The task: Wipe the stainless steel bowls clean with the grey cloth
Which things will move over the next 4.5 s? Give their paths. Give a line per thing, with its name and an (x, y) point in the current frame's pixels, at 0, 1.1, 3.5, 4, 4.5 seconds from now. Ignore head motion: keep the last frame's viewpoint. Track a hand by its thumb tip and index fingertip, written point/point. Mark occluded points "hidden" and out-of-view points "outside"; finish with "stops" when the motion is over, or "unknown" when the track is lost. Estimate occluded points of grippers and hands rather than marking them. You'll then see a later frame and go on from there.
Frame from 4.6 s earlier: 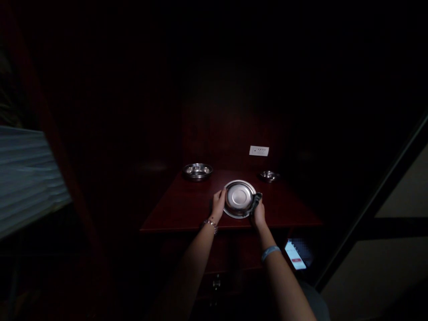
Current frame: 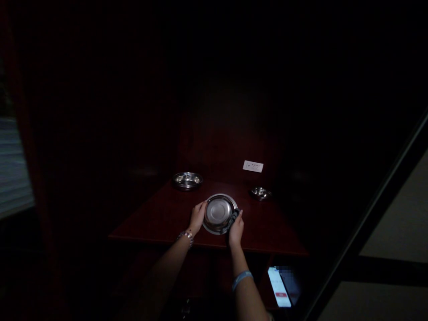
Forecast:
stainless steel bowl: (220, 214) (218, 214) (214, 197) (212, 197) hidden
grey cloth: (233, 218) (231, 218) (211, 197) (208, 206) (208, 206)
left hand: (207, 200)/(210, 203) (204, 203)/(206, 206) (206, 191)/(208, 192) (203, 190)/(207, 192) unknown
right hand: (240, 209)/(230, 212) (239, 210)/(228, 216) (213, 206)/(210, 198) (207, 214)/(206, 203) (212, 213)/(208, 208)

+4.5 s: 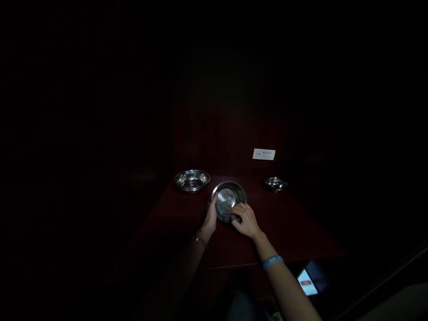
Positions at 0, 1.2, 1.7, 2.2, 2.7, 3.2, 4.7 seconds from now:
stainless steel bowl: hidden (222, 196) (223, 197) (226, 197) (228, 200) stops
grey cloth: (226, 212) (255, 200) (249, 207) (250, 203) (242, 207) stops
right hand: (232, 220)/(226, 214) (266, 199)/(260, 201) (261, 197)/(245, 200) (256, 198)/(242, 197) (240, 201)/(242, 197) (239, 202)/(237, 204) (242, 204)/(242, 215)

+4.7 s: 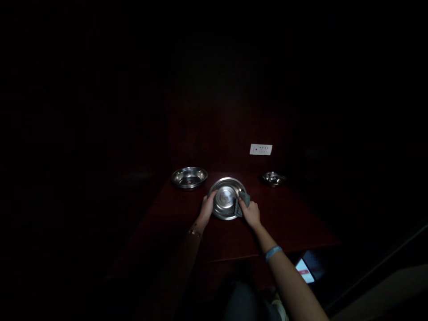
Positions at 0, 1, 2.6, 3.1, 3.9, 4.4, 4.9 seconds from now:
stainless steel bowl: (228, 198) (233, 193) stops
left hand: (217, 190)/(219, 192) (223, 193)/(222, 191) (225, 196)/(224, 193) unknown

